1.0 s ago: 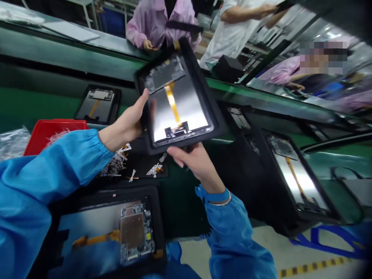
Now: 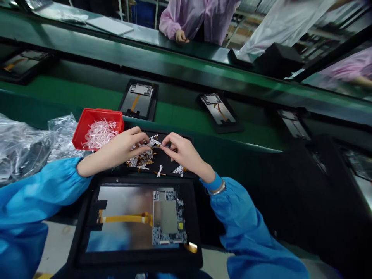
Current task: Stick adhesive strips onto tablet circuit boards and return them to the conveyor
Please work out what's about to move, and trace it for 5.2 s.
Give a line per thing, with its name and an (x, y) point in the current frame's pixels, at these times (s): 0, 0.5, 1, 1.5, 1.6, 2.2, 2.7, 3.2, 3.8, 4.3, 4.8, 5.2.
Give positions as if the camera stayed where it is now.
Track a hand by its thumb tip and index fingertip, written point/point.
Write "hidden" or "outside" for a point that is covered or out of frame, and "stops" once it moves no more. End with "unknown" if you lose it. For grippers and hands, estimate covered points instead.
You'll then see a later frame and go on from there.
metal tweezers: (168, 145) (172, 147) (187, 170) (187, 160) (174, 157) (193, 150) (183, 151) (186, 153) (188, 164) (183, 189) (178, 192) (188, 183)
small white adhesive flex strip: (156, 142) (166, 142) (163, 149) (160, 156) (160, 158) (167, 155) (166, 157) (168, 156) (168, 166) (165, 186) stops
left hand: (149, 148)/(148, 149) (159, 147)/(154, 151) (166, 170)/(153, 174) (88, 118)/(94, 125) (103, 125)/(114, 124) (156, 157)/(151, 162) (165, 159)/(158, 167) (167, 168)/(162, 175) (166, 164)/(158, 170) (153, 184)/(154, 185) (153, 195)/(161, 187) (150, 196)/(163, 186)
right hand: (160, 148)/(163, 149) (161, 152)/(162, 143) (173, 170)/(167, 169) (165, 166)/(170, 170) (159, 167)/(165, 169) (169, 159)/(171, 159) (169, 161)/(170, 162) (172, 153)/(175, 157) (169, 171)/(169, 166) (181, 185)/(175, 186) (177, 183)/(170, 187) (184, 194)/(171, 186)

